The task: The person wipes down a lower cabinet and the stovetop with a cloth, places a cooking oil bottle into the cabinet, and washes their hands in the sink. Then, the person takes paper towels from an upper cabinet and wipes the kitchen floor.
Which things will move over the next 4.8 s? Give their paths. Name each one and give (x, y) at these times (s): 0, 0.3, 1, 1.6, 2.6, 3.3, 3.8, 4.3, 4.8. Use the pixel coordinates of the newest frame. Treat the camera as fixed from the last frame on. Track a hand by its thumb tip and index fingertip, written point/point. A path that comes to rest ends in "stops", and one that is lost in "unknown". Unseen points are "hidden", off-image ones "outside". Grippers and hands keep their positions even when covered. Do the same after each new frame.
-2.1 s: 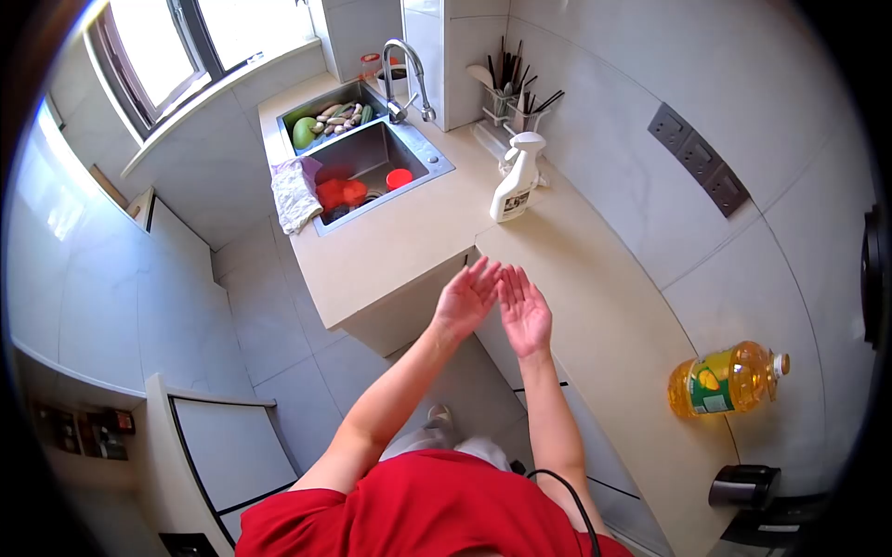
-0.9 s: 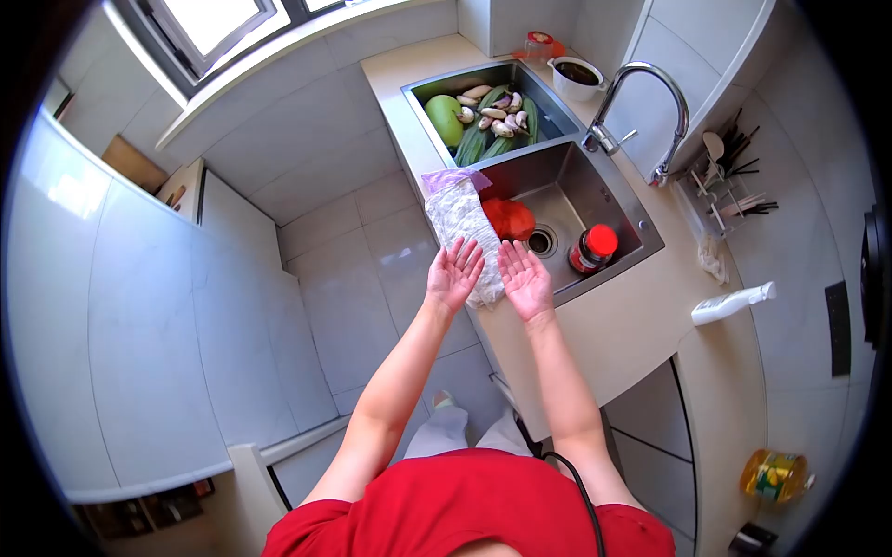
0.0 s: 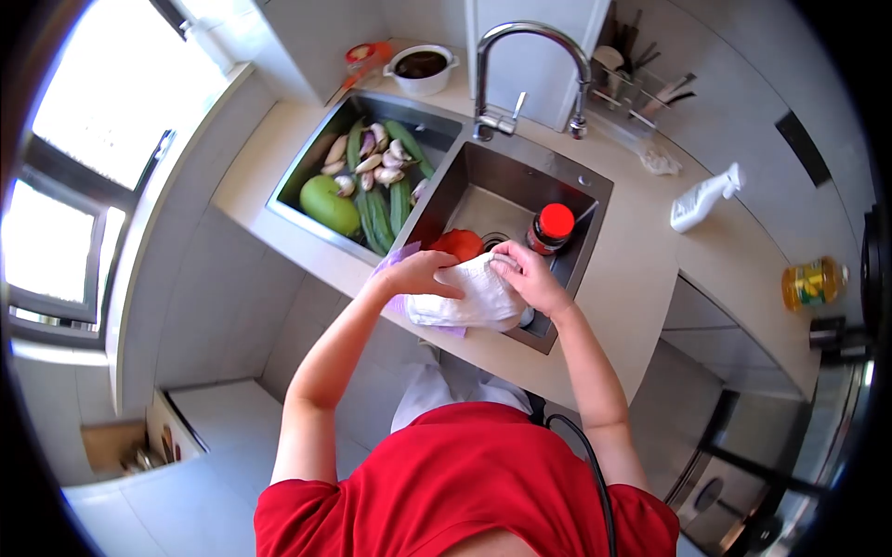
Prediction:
white cleaning cloth: (471, 294) (481, 264) (487, 244) (554, 337) (666, 544) (714, 550) outside outside outside
left hand: (460, 298)/(456, 274) (452, 262)/(453, 261) (446, 211)/(474, 217) (536, 240)/(563, 274) (700, 511)/(695, 516) (740, 535)/(732, 539) (737, 548)/(730, 552) outside outside
right hand: (493, 264)/(492, 260) (522, 229)/(523, 231) (557, 279)/(531, 250) (604, 387)/(593, 370) outside/(656, 556) outside outside outside outside

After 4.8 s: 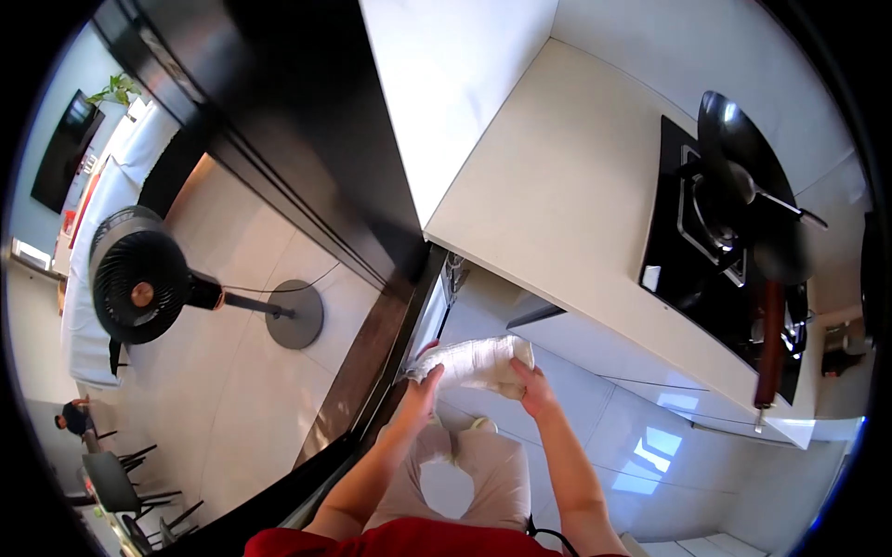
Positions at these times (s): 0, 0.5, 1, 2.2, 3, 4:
white cleaning cloth: (477, 362) (481, 312) (489, 292) (490, 299) stops
black-framed white cabinet door: (429, 313) (429, 313) (429, 313) (399, 288) stops
left hand: (444, 370)/(437, 345) (469, 316)/(469, 313) (483, 324)/(477, 316) (454, 352)/(457, 345) (445, 359)/(451, 357) (473, 335)/(477, 322)
right hand: (514, 361)/(508, 357) (493, 309)/(497, 301) (487, 290)/(495, 274) (503, 318)/(504, 309) stops

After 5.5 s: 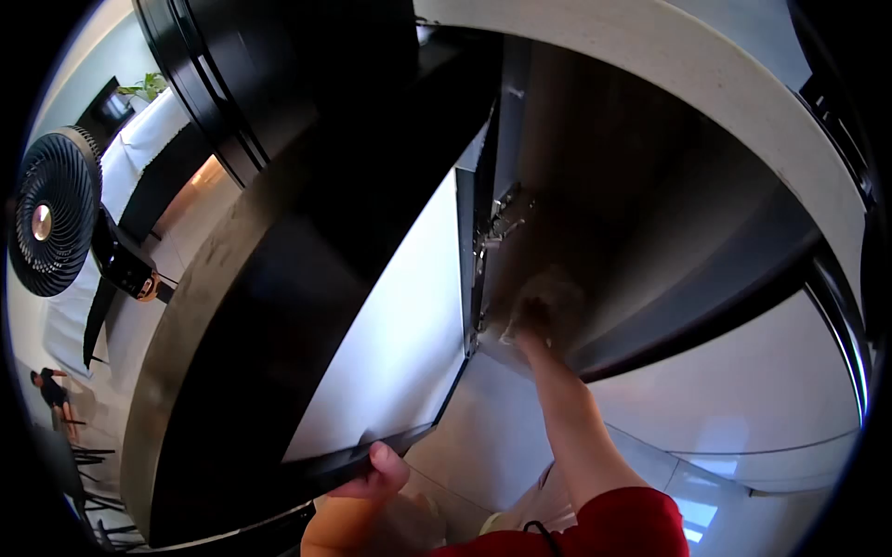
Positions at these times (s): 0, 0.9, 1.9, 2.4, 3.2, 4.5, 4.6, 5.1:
white cleaning cloth: (544, 302) (522, 308) (515, 323) (547, 330) (545, 332) (458, 347) (443, 309) (414, 309)
black-framed white cabinet door: (369, 320) (365, 314) (347, 306) (378, 298) (354, 307) (347, 301) (339, 304) (315, 316)
left hand: (385, 449)/(295, 424) (383, 450)/(293, 438) (369, 443)/(277, 440) (369, 437)/(284, 433) (362, 432)/(276, 438) (365, 466)/(278, 436) (366, 465)/(281, 435) (364, 457)/(287, 429)
right hand: (519, 315)/(526, 297) (498, 337)/(500, 315) (497, 348)/(502, 328) (530, 370)/(536, 352) (531, 366)/(536, 354) (452, 369)/(457, 346) (443, 365)/(446, 326) (379, 415)/(370, 373)

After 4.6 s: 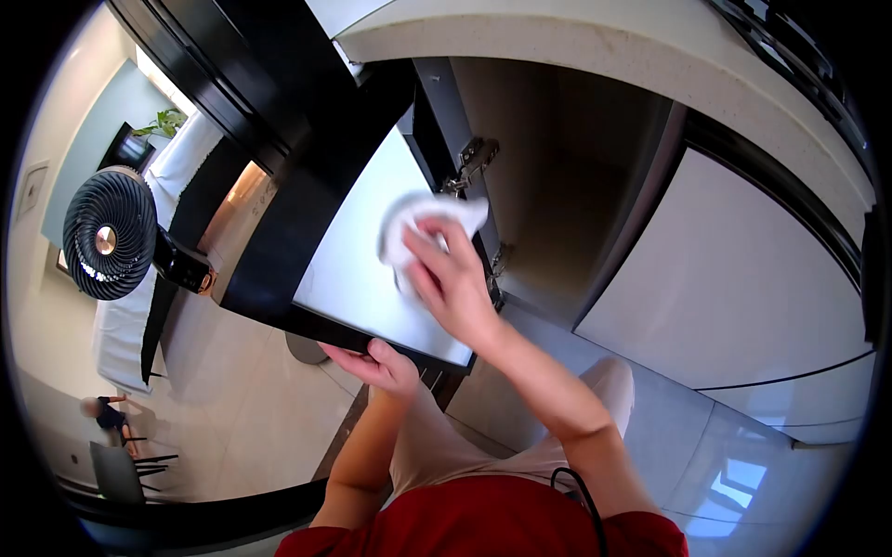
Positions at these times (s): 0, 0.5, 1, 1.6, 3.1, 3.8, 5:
white cleaning cloth: (425, 233) (391, 228) (480, 341) (499, 300) (390, 191) (296, 97) (447, 153)
black-framed white cabinet door: (365, 258) (346, 273) (374, 251) (377, 251) (387, 296) (385, 298) (370, 252)
left hand: (372, 346)/(315, 334) (373, 347)/(320, 332) (369, 346)/(308, 334) (372, 347)/(315, 336) (377, 348)/(320, 330) (267, 301)/(244, 251) (263, 302)/(203, 265)
right hand: (418, 262)/(414, 232) (366, 281)/(353, 245) (469, 351)/(475, 341) (490, 327)/(490, 310) (374, 269)/(340, 237) (312, 155)/(280, 128) (430, 165)/(442, 130)

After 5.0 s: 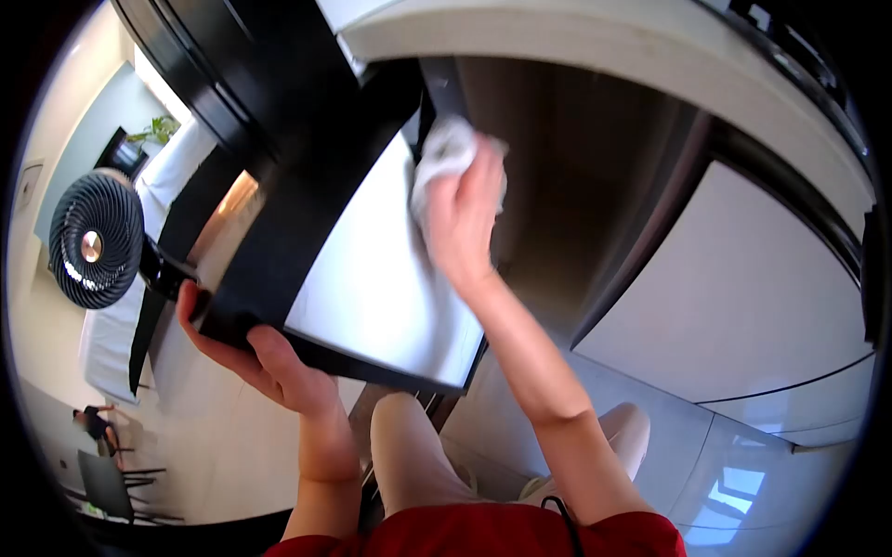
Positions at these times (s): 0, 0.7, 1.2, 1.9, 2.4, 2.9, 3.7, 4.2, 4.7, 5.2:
white cleaning cloth: (453, 164) (476, 347) (452, 355) (283, 332) hidden hidden hidden hidden hidden hidden
black-framed white cabinet door: (369, 272) (373, 266) (399, 297) (435, 310) stops
left hand: (249, 328)/(184, 281) (243, 334)/(207, 279) (326, 345)/(304, 288) (202, 352)/(240, 327) unknown
right hand: (434, 176)/(449, 139) (474, 349)/(478, 344) (451, 350)/(456, 341) (252, 378)/(286, 304) unknown

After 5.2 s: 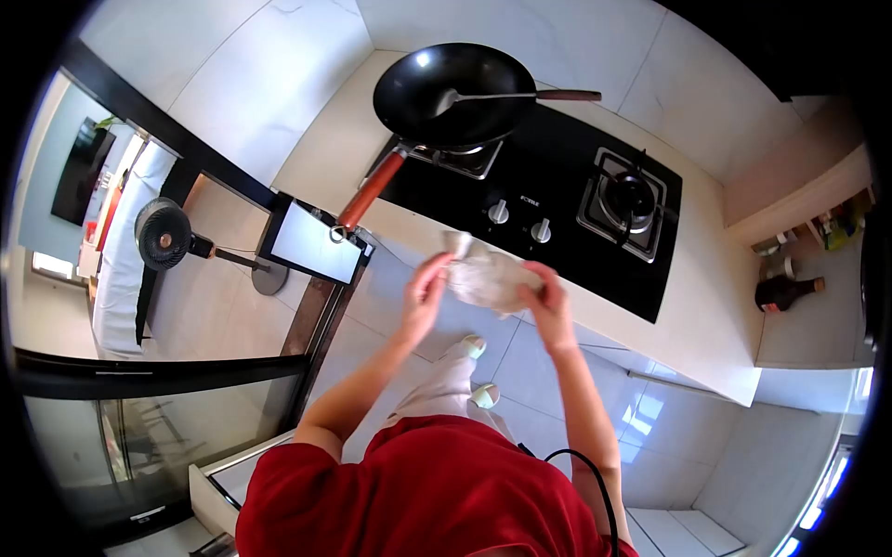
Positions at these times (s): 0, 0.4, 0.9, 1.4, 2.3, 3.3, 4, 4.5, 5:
white cleaning cloth: (488, 277) (421, 219) (516, 263) (537, 270) (599, 292) (490, 250) (532, 263) (576, 264) (673, 345)
left hand: (442, 273)/(448, 255) (410, 216)/(391, 197) (509, 274)/(510, 257) (530, 272)/(520, 258) (599, 318)/(604, 302) (502, 251)/(479, 235) (540, 281)/(543, 273) (566, 252)/(572, 242) (675, 354)/(676, 335)
right hand: (519, 289)/(523, 267) (450, 246)/(444, 223) (577, 313)/(574, 301) (657, 395)/(654, 386) (668, 398)/(665, 388) (673, 409)/(670, 403) (658, 384)/(652, 378) (671, 446)/(672, 437) (679, 482)/(680, 474)

